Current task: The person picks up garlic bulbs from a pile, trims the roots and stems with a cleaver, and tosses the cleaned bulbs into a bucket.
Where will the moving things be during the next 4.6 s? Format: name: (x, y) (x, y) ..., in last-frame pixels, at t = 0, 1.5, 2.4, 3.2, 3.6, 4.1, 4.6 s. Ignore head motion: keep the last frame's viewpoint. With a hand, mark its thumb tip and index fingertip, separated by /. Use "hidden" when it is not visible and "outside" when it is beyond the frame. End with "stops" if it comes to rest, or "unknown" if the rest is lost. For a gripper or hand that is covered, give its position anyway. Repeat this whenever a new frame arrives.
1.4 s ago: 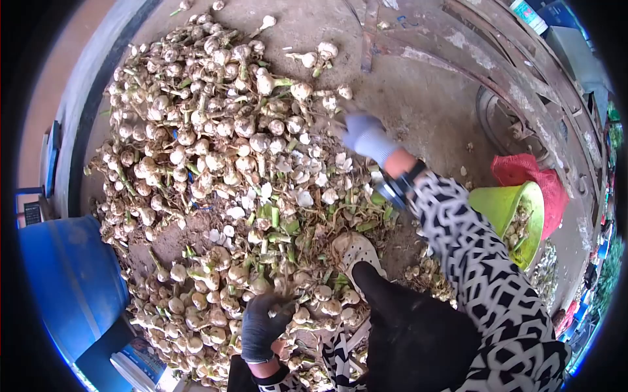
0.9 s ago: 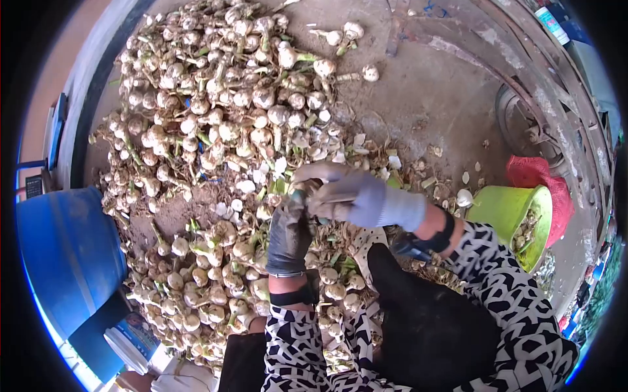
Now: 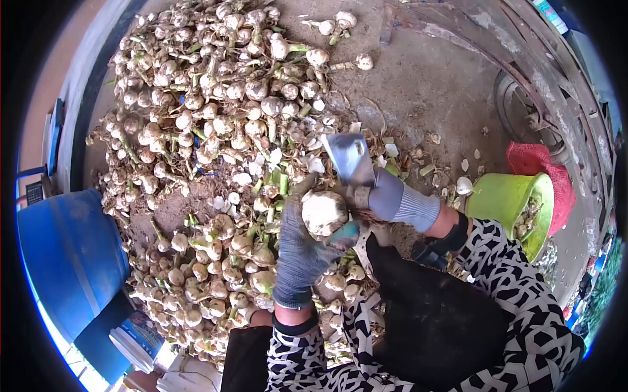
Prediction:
steel cleaver: (348, 159) (319, 215) (318, 189) (284, 199) (294, 218) (335, 158) (325, 162)
garlic bulb: hidden (299, 198) (309, 235) hidden hidden hidden hidden
garlic bulb: hidden hidden hidden (267, 186) (277, 204) (304, 210) (270, 262)
left hand: (353, 232)/(317, 184) (317, 217)/(300, 181) (308, 242)/(308, 220) (270, 191)/(271, 178) (299, 218)/(277, 192) (327, 228)/(301, 197) (278, 277)/(276, 254)
right hand: (344, 194)/(338, 198) (343, 198)/(328, 186) (341, 198)/(334, 192) (288, 192)/(280, 193) (319, 205)/(306, 191) (325, 192)/(329, 194) (324, 165)/(331, 164)

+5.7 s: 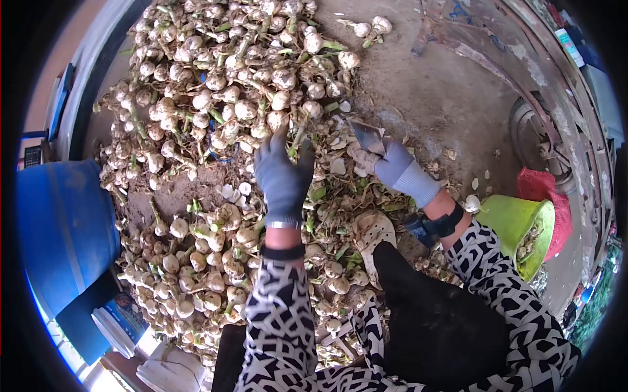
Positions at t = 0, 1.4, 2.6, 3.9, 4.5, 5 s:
steel cleaver: (367, 137) (377, 161) (259, 123) (311, 199) (361, 159) (353, 197)
garlic bulb: (278, 121) (360, 202) hidden hidden hidden hidden
garlic bulb: hidden hidden (281, 98) (300, 176) (337, 198) (329, 267)
left hand: (307, 146)/(283, 130) (382, 230)/(367, 182) (285, 231)/(277, 222) (314, 193)/(287, 161) (354, 220)/(329, 174) (334, 286)/(333, 266)
right hand: (361, 158)/(359, 149) (383, 190)/(373, 186) (288, 119)/(284, 111) (332, 187)/(334, 168) (356, 186)/(355, 186) (357, 212)/(353, 205)

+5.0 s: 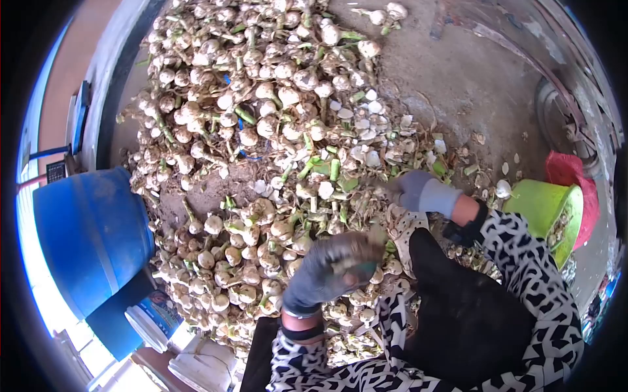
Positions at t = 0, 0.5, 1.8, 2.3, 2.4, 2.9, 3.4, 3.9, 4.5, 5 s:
steel cleaver: (385, 186) (373, 172) (393, 149) (391, 183) (390, 177) (380, 168) (372, 158) (378, 133) (357, 213) (393, 163)
garlic bulb: hidden (272, 121) (374, 201) (354, 266) hidden hidden hidden hidden hidden hidden
garlic bulb: hidden hidden (272, 133) (272, 133) (272, 133) (268, 132) (324, 180) (338, 182) (342, 191) (341, 245)
left hand: (366, 276)/(366, 256) (280, 125)/(260, 121) (388, 226)/(369, 179) (362, 273)/(364, 253) (344, 260)/(346, 246) (280, 132)/(267, 126) (344, 175)/(336, 185) (364, 199)/(335, 160) (358, 218)/(327, 194) (285, 200)/(263, 189)
right hand: (389, 201)/(384, 194) (374, 186)/(376, 177) (392, 187)/(386, 188) (400, 197)/(388, 191) (399, 192)/(387, 185) (380, 182)/(376, 175) (386, 170)/(386, 166) (361, 165)/(354, 167) (382, 197)/(378, 175) (390, 171)/(392, 160)

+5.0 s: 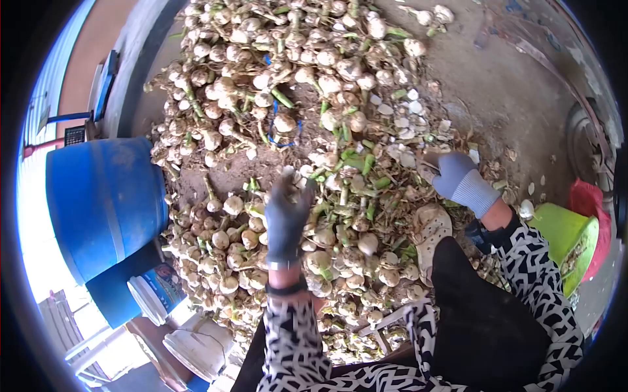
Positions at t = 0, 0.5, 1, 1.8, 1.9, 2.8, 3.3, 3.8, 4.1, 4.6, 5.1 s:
steel cleaver: (430, 167) (396, 163) (390, 194) (448, 186) (456, 173) (439, 171) (464, 164) (400, 179) (402, 190) (464, 150) (447, 186)
blue plastic strap: (274, 122) (305, 107) (361, 139) (420, 147) stops
garlic bulb: (285, 122) (326, 138) (391, 178) (412, 240) (393, 249) hidden hidden hidden hidden hidden hidden
garlic bulb: hidden hidden hidden hidden hidden hidden (336, 114) (380, 156) (404, 165) (437, 192) (404, 225)
left hand: (316, 189)/(294, 174) (339, 152)/(322, 128) (402, 202)/(383, 173) (404, 249)/(421, 237) (381, 255)/(398, 231) (570, 255)/(588, 204) (346, 115)/(321, 116) (382, 171)/(373, 140) (425, 192)/(392, 154) (443, 214)/(424, 165) (422, 246)/(423, 228)
right hand: (426, 173)/(428, 163) (408, 171)/(409, 165) (416, 180)/(415, 165) (453, 192)/(448, 187) (458, 186)/(455, 181) (478, 186)/(487, 177) (458, 178)/(457, 180) (426, 176)/(429, 169) (431, 181)/(432, 164) (448, 180)/(446, 187) (447, 193)/(448, 187)

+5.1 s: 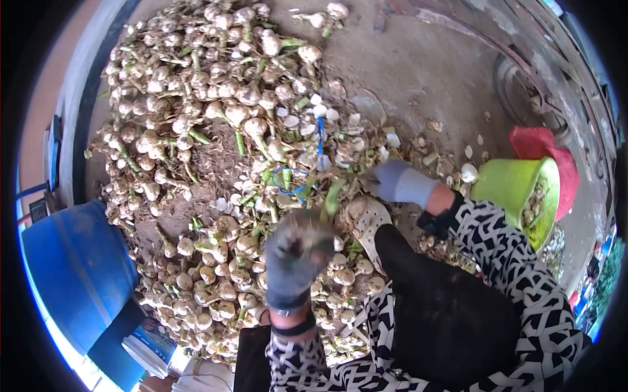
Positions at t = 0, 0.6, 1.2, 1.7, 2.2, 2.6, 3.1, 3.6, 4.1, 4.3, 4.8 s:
steel cleaver: (365, 178) (353, 155) (313, 177) (336, 193) (361, 150) (377, 167) (348, 163) (311, 185) (357, 125) (347, 141) (357, 160)
garlic bulb: (278, 151) (279, 143) (300, 156) (323, 170) (337, 193) (297, 255) hidden hidden hidden hidden hidden
garlic bulb: (255, 127) (255, 127) (255, 127) (255, 127) (255, 127) (255, 127) (259, 131) (298, 164) (312, 191) (315, 189) (297, 247)
left hand: (327, 248)/(324, 231) (285, 148)/(273, 148) (315, 178)/(308, 163) (341, 197)/(324, 173) (343, 212)/(328, 180) (294, 261)/(290, 239) (266, 136)/(253, 122) (318, 186)/(286, 159) (345, 209)/(314, 167) (333, 200)/(309, 168) (282, 217)/(283, 212)
right hand: (365, 185)/(367, 179) (351, 171)/(352, 162) (347, 159)/(342, 149) (349, 177)/(349, 159) (356, 177)/(355, 180) (378, 183)/(378, 175) (351, 174)/(351, 168) (338, 170)/(335, 158) (360, 153)/(360, 154) (339, 173)/(338, 180) (354, 180)/(359, 177)

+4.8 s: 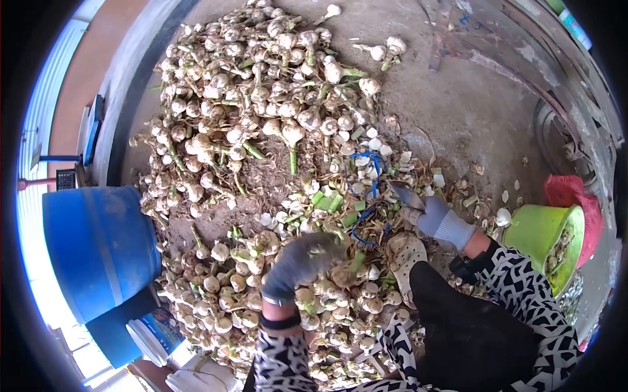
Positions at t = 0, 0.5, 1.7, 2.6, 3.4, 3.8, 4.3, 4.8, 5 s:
steel cleaver: (406, 197) (391, 197) (409, 179) (330, 143) (376, 228) (415, 189) (415, 193) (367, 144) (363, 162)
garlic bulb: (292, 133) (308, 151) (380, 222) hidden hidden hidden hidden hidden hidden
garlic bulb: hidden hidden hidden (342, 129) (365, 216) (405, 250) (380, 239) hidden hidden
garlic bulb: hidden hidden hidden hidden (376, 135) (376, 135) (376, 135) (371, 126) (358, 183)
left hand: (335, 243)/(334, 238) (312, 160)/(304, 142) (398, 238)/(370, 201) (344, 239)/(335, 226) (360, 239)/(356, 215) (400, 259)/(393, 228) (386, 254)/(380, 229) (323, 281)/(319, 261) (354, 231)/(331, 193)
right hand: (402, 216)/(406, 213) (388, 208)/(390, 202) (396, 208)/(392, 213) (348, 150)/(347, 144) (400, 222)/(393, 205) (410, 202)/(410, 196) (403, 218)/(403, 224) (377, 152)/(374, 146) (366, 188)/(371, 185)

